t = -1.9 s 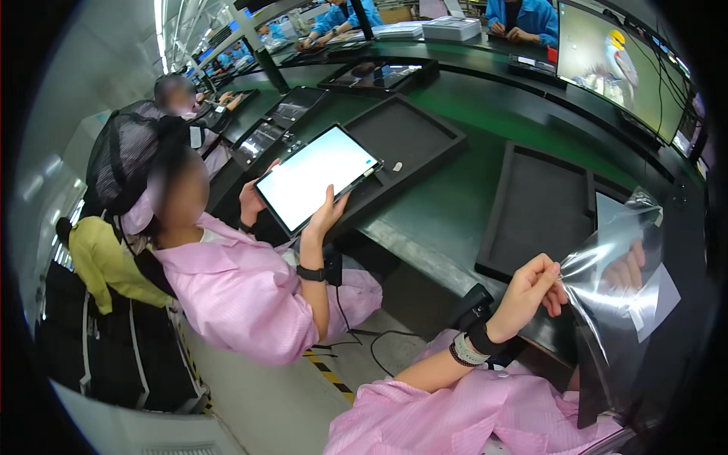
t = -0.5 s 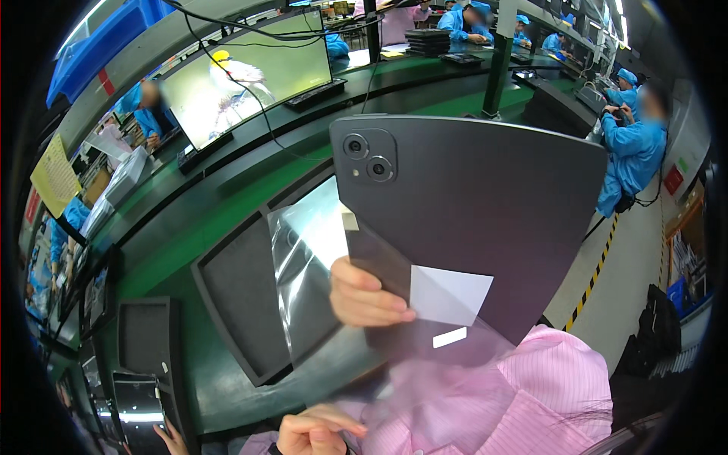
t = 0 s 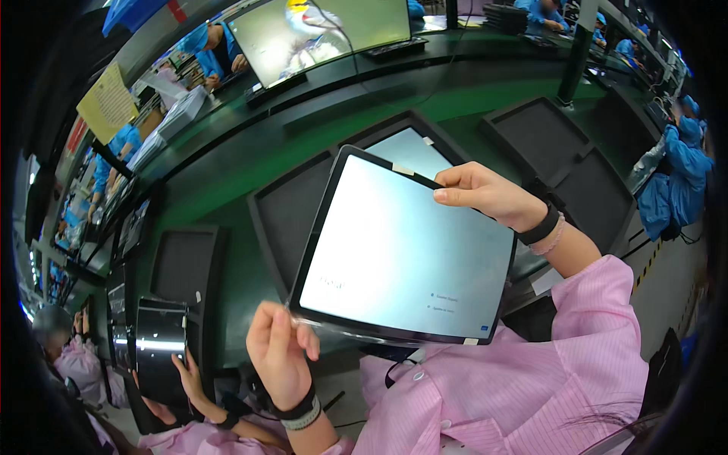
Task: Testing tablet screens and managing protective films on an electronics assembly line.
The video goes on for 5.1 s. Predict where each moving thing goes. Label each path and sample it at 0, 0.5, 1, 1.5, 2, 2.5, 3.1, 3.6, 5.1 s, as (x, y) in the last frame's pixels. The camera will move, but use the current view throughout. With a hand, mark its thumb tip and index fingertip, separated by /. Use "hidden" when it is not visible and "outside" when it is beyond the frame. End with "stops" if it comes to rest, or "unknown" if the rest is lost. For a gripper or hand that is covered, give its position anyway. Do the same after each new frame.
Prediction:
gray tablet with clear protective film: (407, 250) (343, 262) (367, 306) (381, 325) (358, 310) (368, 318) (383, 313) (373, 303) (356, 304)
left hand: (275, 308)/(286, 324) (299, 330)/(320, 290) (334, 370)/(328, 333) (348, 390)/(338, 354) (329, 370)/(310, 340) (293, 366)/(300, 333) (279, 363)/(306, 345) (344, 438)/(259, 389) (309, 372)/(319, 333)
right hand: (436, 198)/(437, 212) (398, 209)/(387, 224) (422, 191)/(390, 208) (440, 219)/(422, 211) (408, 213)/(357, 245) (421, 248)/(399, 274) (447, 259)/(406, 270) (427, 238)/(397, 255) (368, 202)/(332, 197)

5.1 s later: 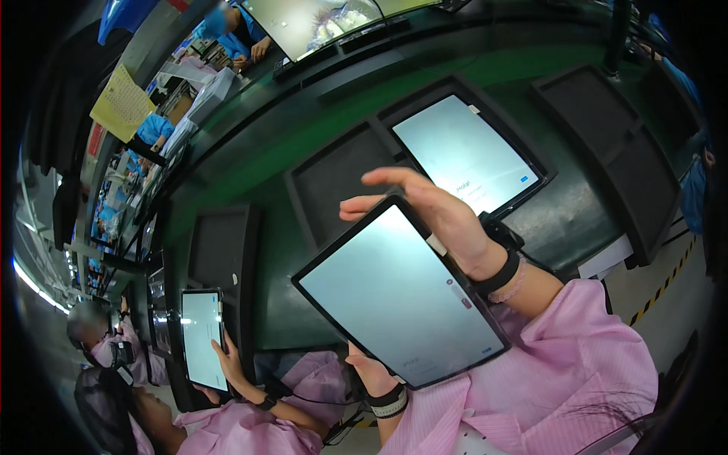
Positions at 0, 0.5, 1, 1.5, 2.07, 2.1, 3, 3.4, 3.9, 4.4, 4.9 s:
gray tablet with clear protective film: (398, 293) (410, 287) (371, 267) (368, 234) (378, 221) (381, 220) (360, 198) (347, 219) (257, 282) (245, 279) (334, 245)
left hand: (347, 360)/(360, 316) (357, 347)/(371, 307) (290, 301)/(333, 277) (285, 247)/(324, 232) (301, 217)/(332, 209) (300, 215)/(332, 208) (281, 210)/(322, 194) (296, 242)/(331, 220) (281, 287)/(299, 245) (281, 290)/(308, 245) (275, 286)/(314, 269)
right hand: (412, 187)/(371, 181) (411, 179)/(375, 173) (427, 210)/(372, 208) (453, 158)/(413, 175) (451, 166)/(417, 174) (453, 158)/(417, 168) (454, 140)/(428, 126) (436, 224)/(431, 228) (390, 228)/(392, 236) (427, 205)/(426, 219) (468, 227)/(445, 227)

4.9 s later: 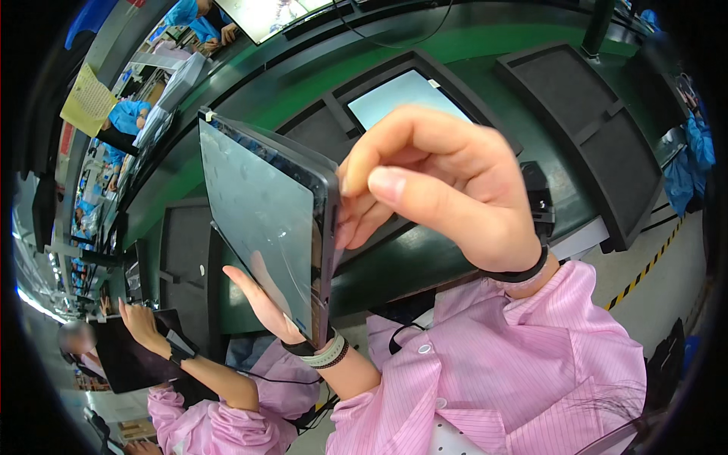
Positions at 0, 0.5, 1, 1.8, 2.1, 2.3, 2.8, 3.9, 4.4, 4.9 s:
gray tablet with clear protective film: (271, 222) (282, 199) (282, 211) (297, 224) stops
black two-compartment foam tray: (353, 142) (353, 142) (353, 142) (353, 142) (353, 142) (353, 142) (353, 142) (353, 142) (353, 142) (335, 163)
left hand: (227, 268)/(263, 248) (241, 261)/(258, 227) (234, 244)/(256, 213) (269, 244)/(241, 219) (260, 286)/(239, 267) (261, 309)/(247, 296) (250, 311)/(243, 303) (277, 310)/(265, 301) (276, 251)/(266, 231) (269, 191)/(270, 177)
right hand: (379, 193)/(354, 194) (341, 303)/(337, 302) (453, 334)/(443, 340) (365, 151)/(359, 143) (346, 161)/(342, 136) (383, 232)/(328, 181) (340, 264)/(320, 264) (396, 69)/(370, 14) (496, 97)/(491, 89) (503, 103)/(492, 100)

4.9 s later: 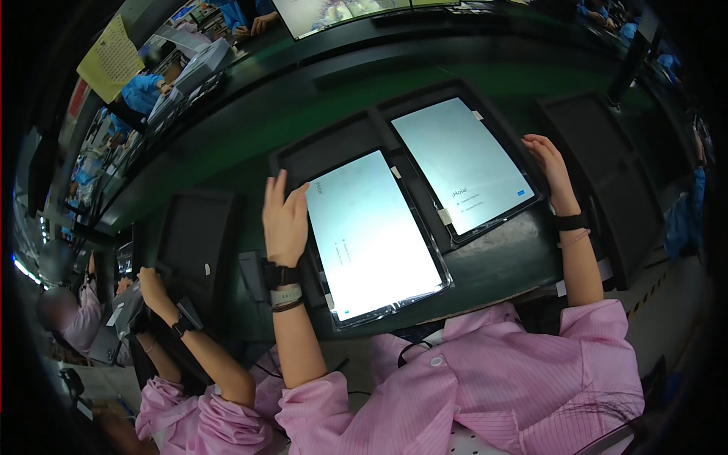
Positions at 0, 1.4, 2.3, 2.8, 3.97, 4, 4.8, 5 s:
gray tablet with clear protective film: (463, 166) (452, 202) (458, 209) (461, 209) (480, 165) (478, 166) (499, 177) (494, 168)
left hand: (298, 195)/(299, 180) (364, 301)/(355, 266) (408, 294)/(398, 277) (424, 305)/(416, 295) (356, 211)/(340, 171) (350, 212)/(341, 179) (351, 271)/(365, 252) (354, 264)/(366, 246)
right hand: (535, 142)/(524, 138) (452, 118)/(453, 115) (478, 129)/(491, 139) (499, 181)/(509, 188) (568, 163)/(554, 141) (567, 164)/(554, 142) (585, 160)/(570, 137) (572, 154)/(554, 134)

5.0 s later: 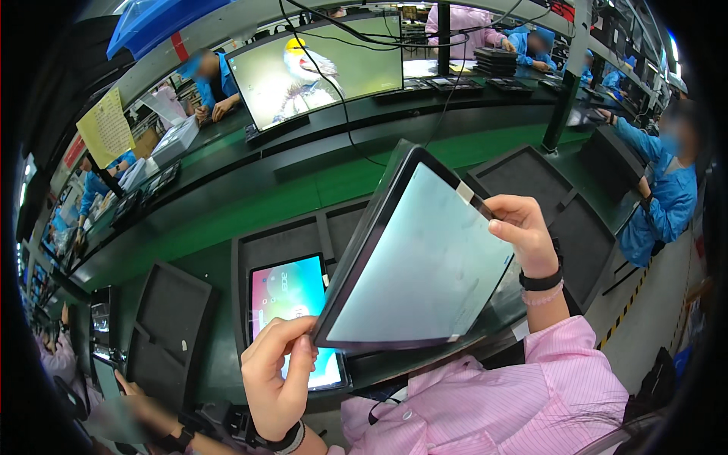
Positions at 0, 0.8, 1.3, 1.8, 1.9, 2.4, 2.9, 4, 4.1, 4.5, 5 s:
gray tablet with clear protective film: (415, 256) (570, 256) (561, 263) (438, 307) (420, 295) (374, 280) (359, 284) (357, 309) (358, 307) (346, 324) (370, 337)
left hand: (306, 340)/(314, 326) (430, 331)/(440, 319) (412, 358)/(417, 345) (304, 349)/(312, 330) (300, 347)/(307, 322) (231, 322)/(244, 294) (288, 346)/(328, 318) (291, 381)/(307, 343) (288, 375)/(299, 336) (255, 365)/(274, 334) (255, 362)/(278, 350)
right hand: (490, 227)/(474, 213) (506, 261)/(495, 254) (505, 262)/(474, 266) (473, 260)/(453, 253) (468, 261)/(452, 255) (445, 256)/(435, 254) (438, 236)/(408, 242) (417, 232)/(374, 247) (411, 241)/(364, 256) (409, 259)/(372, 271) (460, 285)/(424, 300)

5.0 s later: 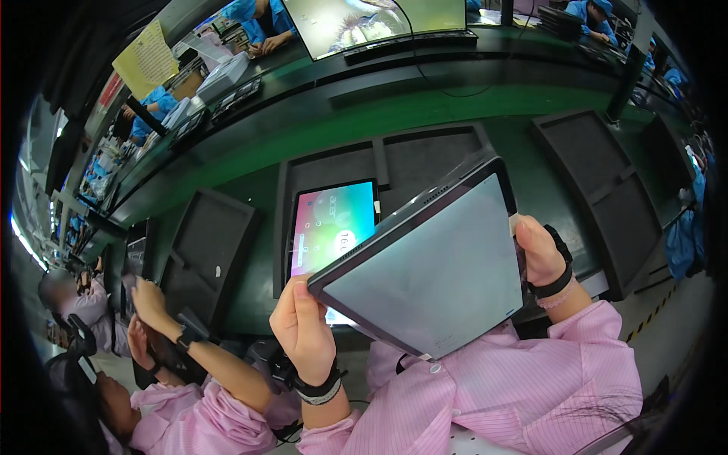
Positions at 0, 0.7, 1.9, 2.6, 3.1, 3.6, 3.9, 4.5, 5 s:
gray tablet with clear protective film: (427, 264) (438, 261) (295, 262) (289, 289) (260, 329) (257, 321) (272, 327) (379, 278) (384, 240)
left hand: (295, 282)/(323, 271) (295, 291)/(319, 278) (243, 303)/(258, 264) (260, 298)/(277, 283) (304, 286)/(298, 303) (329, 285)/(310, 311) (349, 285)/(325, 324) (305, 302)/(337, 269) (322, 280)/(341, 248)
right hand: (524, 223)/(485, 235) (532, 233)/(491, 240) (443, 281)/(411, 233) (420, 311)/(424, 305) (350, 269)/(353, 271) (362, 236)/(364, 241) (383, 234)/(382, 242) (498, 176)/(485, 178) (458, 342)/(437, 337)

